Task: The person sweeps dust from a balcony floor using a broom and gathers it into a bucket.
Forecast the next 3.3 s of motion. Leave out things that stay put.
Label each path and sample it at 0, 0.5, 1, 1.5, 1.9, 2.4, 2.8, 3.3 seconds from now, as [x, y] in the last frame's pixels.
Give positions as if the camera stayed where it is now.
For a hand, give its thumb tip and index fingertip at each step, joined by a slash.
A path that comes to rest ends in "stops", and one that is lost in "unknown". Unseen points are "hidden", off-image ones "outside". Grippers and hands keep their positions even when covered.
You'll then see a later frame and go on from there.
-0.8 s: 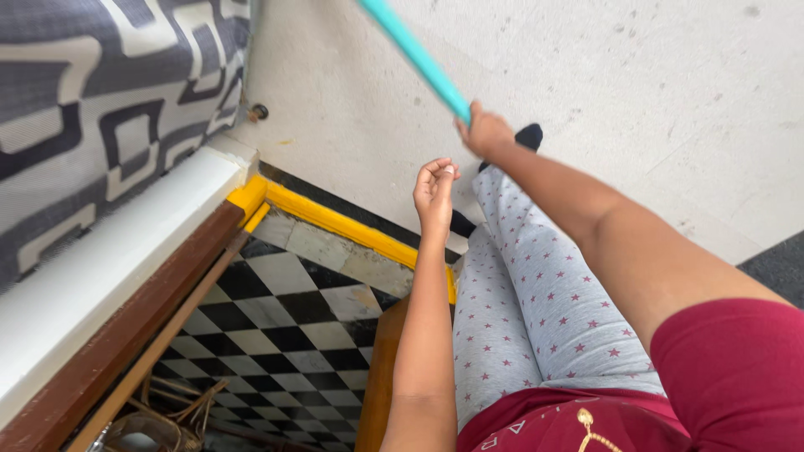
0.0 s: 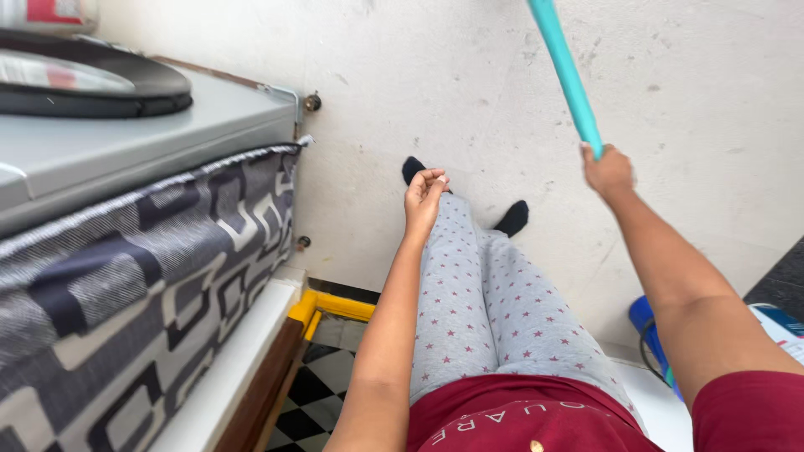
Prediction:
grass broom with turquoise handle: [557, 50] [361, 75] [536, 13] [330, 66] outside outside [364, 11] outside
left hand: [440, 179]/[440, 174] [418, 149]/[419, 143] [383, 134]/[385, 127] [358, 104]/[356, 96] [363, 63]/[364, 58] [359, 27]/[359, 23] outside outside
right hand: [580, 148]/[599, 160] [470, 136]/[493, 136] [522, 75]/[532, 95] [446, 81]/[463, 67] outside outside [538, 15]/outside outside

